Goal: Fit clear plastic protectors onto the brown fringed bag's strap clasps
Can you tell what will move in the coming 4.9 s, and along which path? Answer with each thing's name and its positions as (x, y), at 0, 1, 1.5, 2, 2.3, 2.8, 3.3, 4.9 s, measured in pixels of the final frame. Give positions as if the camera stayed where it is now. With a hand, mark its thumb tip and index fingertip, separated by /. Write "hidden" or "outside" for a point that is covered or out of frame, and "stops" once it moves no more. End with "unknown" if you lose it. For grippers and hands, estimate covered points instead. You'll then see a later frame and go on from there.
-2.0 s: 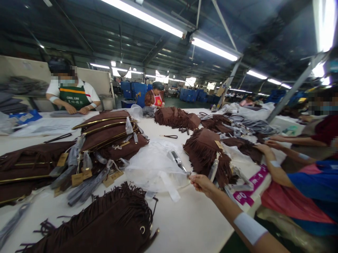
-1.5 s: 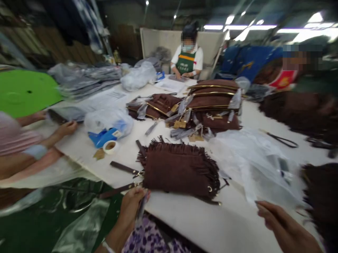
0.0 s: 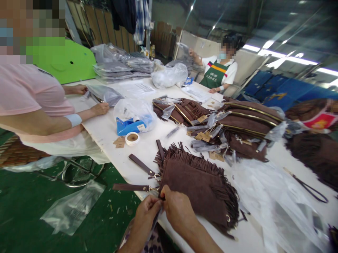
short clear plastic sleeve: (157, 214) (158, 220) (160, 219) (159, 221) (161, 223) (161, 222) (163, 225) hidden
right hand: (169, 202)/(164, 198) (171, 208)/(165, 202) (172, 205)/(167, 200) (172, 207)/(169, 205) (171, 207)/(169, 211) (170, 209)/(167, 210) (167, 210)/(163, 213) unknown

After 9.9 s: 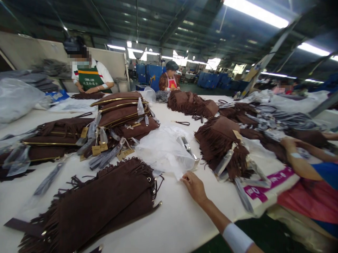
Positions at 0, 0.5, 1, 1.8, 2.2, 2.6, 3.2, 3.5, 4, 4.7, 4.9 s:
long clear plastic sleeve: (180, 177) (182, 193) (181, 200) (169, 232) outside outside outside hidden hidden hidden hidden
right hand: (184, 179)/(185, 181) (189, 191)/(184, 192) (188, 200)/(183, 200) (181, 211)/(174, 224) (148, 232)/(151, 237) outside outside outside outside outside outside

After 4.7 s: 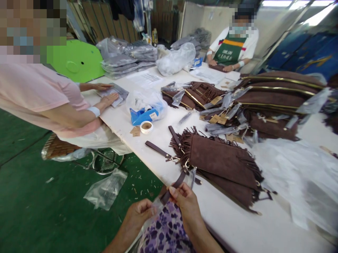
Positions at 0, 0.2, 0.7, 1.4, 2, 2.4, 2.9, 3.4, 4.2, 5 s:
brown wrist strap with clasp: (172, 189) (172, 188) (172, 189) (172, 190) (170, 190) (170, 196) (175, 195) (175, 196) (175, 195) (175, 192)
long clear plastic sleeve: (148, 221) (148, 221) (149, 222) (154, 224) (159, 211) (168, 205) (175, 201) (175, 199) (175, 197) (175, 192)
left hand: (157, 208)/(154, 214) (158, 209)/(155, 213) (159, 209)/(157, 213) (165, 203)/(167, 204) (165, 200)/(163, 208) (175, 189)/(175, 195) (179, 187)/(177, 180) (185, 175)/(184, 179) (188, 168)/(186, 171) (186, 172)/(186, 172)
right hand: (172, 187)/(172, 187) (171, 186)/(172, 187) (171, 189)/(173, 189) (171, 191)/(171, 190) (183, 173)/(180, 178) (184, 177)/(183, 183) (186, 179)/(186, 186) (190, 183)/(185, 181) (190, 183)/(186, 184) (193, 174)/(189, 165)

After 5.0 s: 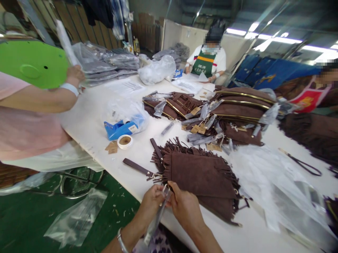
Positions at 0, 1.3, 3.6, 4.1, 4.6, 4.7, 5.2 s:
brown wrist strap with clasp: (157, 216) (160, 227) hidden hidden (166, 217) (159, 228) (152, 234)
long clear plastic sleeve: (155, 220) (160, 225) hidden hidden (167, 215) (159, 228) (152, 234)
right hand: (174, 194)/(170, 183) (171, 206)/(168, 203) outside outside outside (281, 245)/(272, 235) (174, 214)/(165, 213)

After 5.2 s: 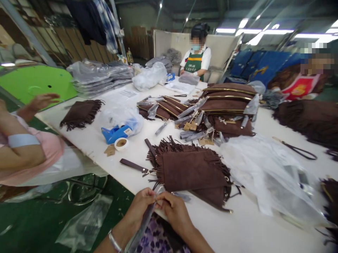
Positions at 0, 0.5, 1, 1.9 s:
brown wrist strap with clasp: (145, 221) (149, 217) (150, 215) (154, 215)
long clear plastic sleeve: (145, 221) (149, 217) (150, 215) (155, 214)
right hand: (165, 203)/(156, 203) (163, 197)/(156, 199) (165, 200)/(156, 193) (163, 200)/(164, 208)

